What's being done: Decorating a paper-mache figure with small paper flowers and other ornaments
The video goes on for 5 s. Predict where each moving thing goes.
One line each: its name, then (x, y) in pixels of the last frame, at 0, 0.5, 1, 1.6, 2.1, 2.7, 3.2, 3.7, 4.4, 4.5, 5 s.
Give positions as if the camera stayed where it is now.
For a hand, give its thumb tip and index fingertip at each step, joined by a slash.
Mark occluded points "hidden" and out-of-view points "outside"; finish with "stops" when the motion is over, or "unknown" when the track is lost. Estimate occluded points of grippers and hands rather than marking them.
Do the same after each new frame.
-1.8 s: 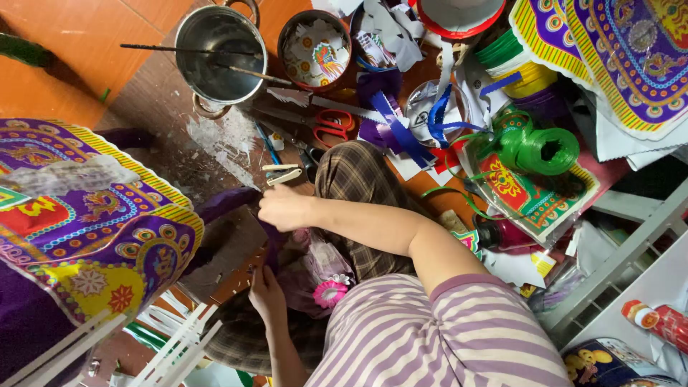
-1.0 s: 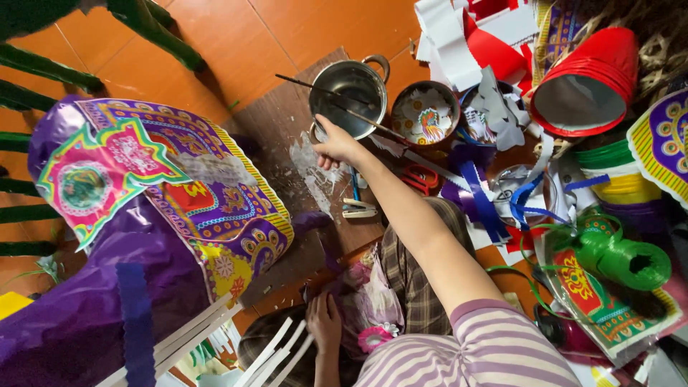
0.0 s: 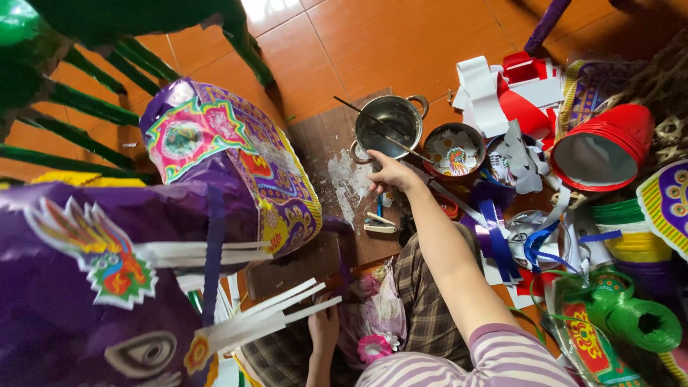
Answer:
purple paper ear: hidden (343, 274) (358, 299) (365, 328) (366, 315) (360, 303) (358, 303) (359, 303) (362, 303) (362, 303) (370, 289)
shiny blue foil strip: (536, 241) (536, 241) (536, 241) (536, 241) (536, 241) (536, 241) (533, 236) (549, 227) (533, 226) stops
stack of white paper eye cutouts: (523, 232) (523, 232) (523, 232) (523, 232) (523, 232) (523, 232) (523, 232) (521, 225) (519, 221) (517, 219) (509, 227)
left hand: (335, 303)/(330, 292) (333, 289)/(332, 280) (352, 316)/(356, 318) (362, 339)/(365, 341) (366, 329)/(370, 327) (364, 320)/(368, 318) (359, 320)/(364, 317) (361, 322)/(367, 318) (365, 320)/(370, 320) (365, 320)/(370, 319) (368, 306)/(372, 293)
right hand: (370, 177)/(367, 152) (374, 251)/(357, 228) (371, 325)/(361, 321) (397, 338)/(401, 341) (511, 268)/(505, 260) (540, 264)/(539, 258) (531, 267)/(521, 261) (539, 261)/(531, 233) (523, 249)/(518, 238) (520, 241)/(523, 237) (460, 288)/(459, 257)

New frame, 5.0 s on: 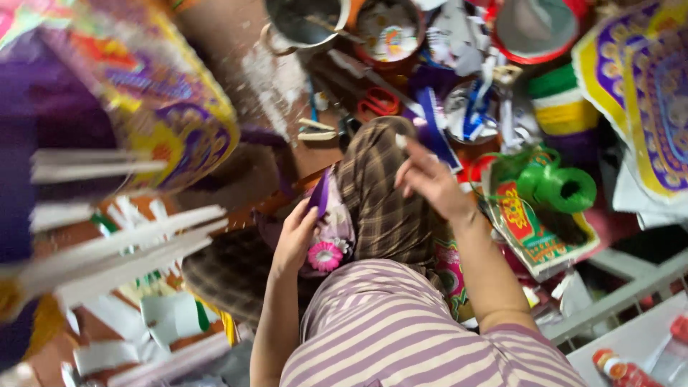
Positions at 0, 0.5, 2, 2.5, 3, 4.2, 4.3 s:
purple paper ear: (319, 196) (307, 201) (312, 208) (313, 169) stops
left hand: (317, 211)/(320, 198) (311, 218)/(312, 208) (310, 227)/(315, 218) (298, 187)/(294, 185) (299, 193)/(287, 194) (277, 227)/(280, 215) (277, 229)/(281, 218)
right hand: (404, 175)/(401, 141) (342, 225)/(307, 210) (324, 189)/(320, 154) (309, 93)/(298, 77) (282, 58)/(285, 39) (273, 234)/(264, 236) (273, 238)/(267, 239)

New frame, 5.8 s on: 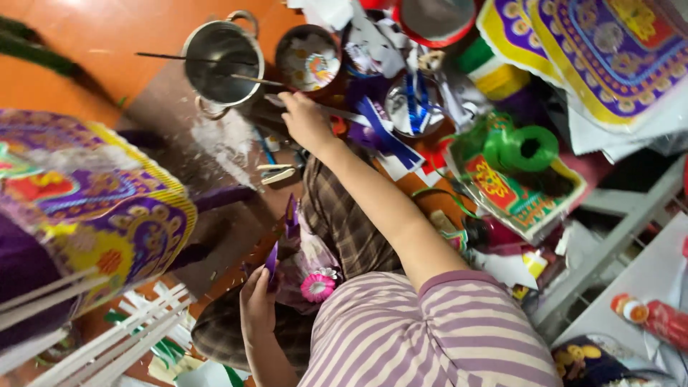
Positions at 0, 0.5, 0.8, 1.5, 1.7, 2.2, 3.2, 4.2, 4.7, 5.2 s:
shiny blue foil strip: (416, 100) (416, 100) (416, 100) (409, 112) (407, 112) (403, 103) (398, 95) (382, 105) hidden hidden
stack of white paper eye cutouts: (400, 103) (400, 103) (400, 103) (398, 119) (398, 120) (394, 112) (404, 109) (398, 106) hidden hidden
left hand: (264, 273)/(272, 263) (271, 266)/(280, 261) (272, 267)/(281, 260) (273, 269)/(281, 262) (272, 269)/(280, 262) (271, 269)/(280, 262) (272, 271)/(280, 264) (271, 271)/(278, 262) (260, 281)/(269, 277) (275, 268)/(282, 260)
right hand: (287, 116)/(281, 97) (430, 140)/(429, 136) (423, 139)/(428, 137) (423, 144)/(425, 145) (424, 144)/(423, 144) (433, 136)/(419, 118) (398, 127)/(407, 95) (393, 124)/(395, 112) (373, 112)/(397, 82) (314, 156)/(318, 139)

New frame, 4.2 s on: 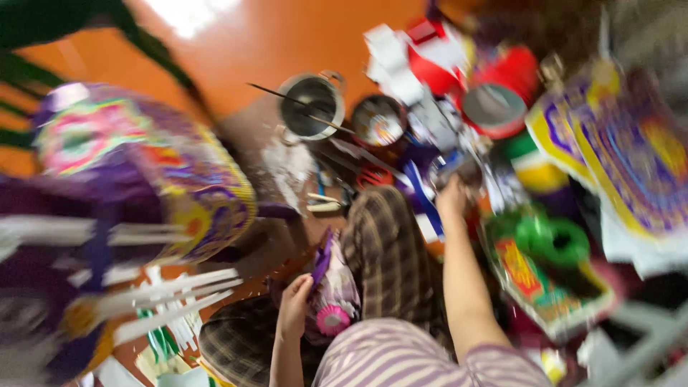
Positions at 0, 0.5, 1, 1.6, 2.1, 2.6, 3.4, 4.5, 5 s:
purple paper ear: (319, 269) (306, 274) (322, 264) (296, 261) (304, 253) (304, 253) (284, 263) (298, 252) (300, 249)
shiny blue foil strip: (443, 168) hidden hidden hidden hidden hidden (459, 157) stops
left hand: (309, 280)/(315, 275) (298, 285)/(306, 284) (314, 278)/(321, 273) (293, 279)/(300, 274) (299, 274)/(305, 269) (294, 277)/(302, 274) (294, 273)/(287, 262) (295, 273)/(298, 268) (300, 273)/(286, 257)
right hand: (448, 187)/(452, 177) (435, 171)/(461, 152) (381, 188)/(387, 177) (316, 271)/(307, 260) (317, 258)/(312, 251) (311, 252)/(310, 251) (289, 263)/(283, 213) (301, 265)/(283, 223) (307, 246)/(294, 214)

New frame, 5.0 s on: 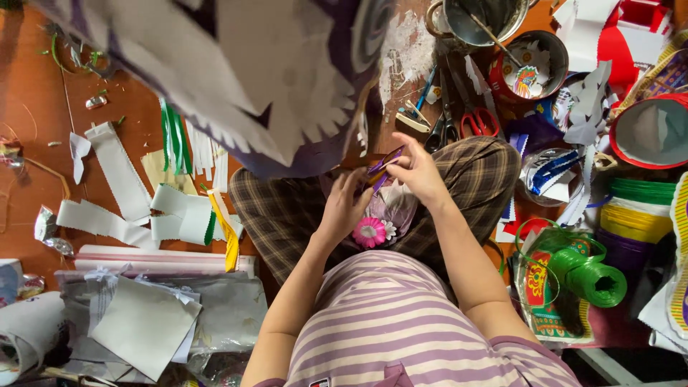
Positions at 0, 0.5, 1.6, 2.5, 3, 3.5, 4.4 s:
purple paper ear: (382, 170) (392, 154) (346, 152) (304, 156) (303, 154) (316, 175) (326, 164)
brown wooden glue stick: (497, 41) (497, 41) (474, 62) (394, 185) (400, 186) (382, 183) (382, 182)
left hand: (371, 192)/(366, 170) (379, 186)/(397, 162) (351, 178)/(348, 174) (324, 166)/(323, 161) (309, 171)/(322, 170) (312, 182)/(316, 190) (322, 171)/(329, 170)
right hand: (389, 171)/(395, 131) (430, 107)/(428, 88) (496, 90)/(487, 82) (412, 210)/(403, 200) stops

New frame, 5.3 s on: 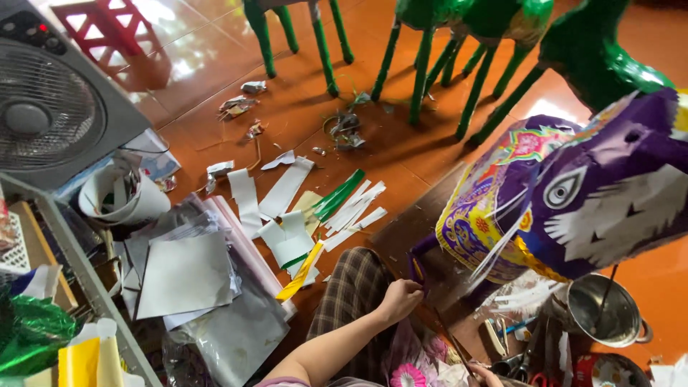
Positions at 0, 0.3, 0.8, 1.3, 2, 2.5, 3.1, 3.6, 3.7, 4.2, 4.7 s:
purple paper ear: hidden hidden hidden hidden (632, 327) outside outside outside outside outside outside
purple paper ear: (417, 270) (423, 268) (419, 280) (434, 298) (404, 220) (608, 69) outside (680, 58) (663, 88) (671, 68) (656, 68)
brown wooden glue stick: (454, 342) (454, 338) (604, 336) hidden hidden outside stops
left hand: (420, 294)/(420, 294) (424, 295)/(425, 297) (422, 304)/(424, 300) (430, 322)/(432, 318) (408, 242)/(417, 229) (595, 142)/(655, 96) (654, 118)/outside (605, 135)/outside (594, 151)/outside (666, 185)/outside (665, 190)/outside
right hand: (466, 369)/(470, 357) (468, 371)/(472, 360) (593, 375)/(601, 364) (551, 324)/(539, 311) (593, 334)/(608, 331) outside outside outside outside outside outside/(678, 192)

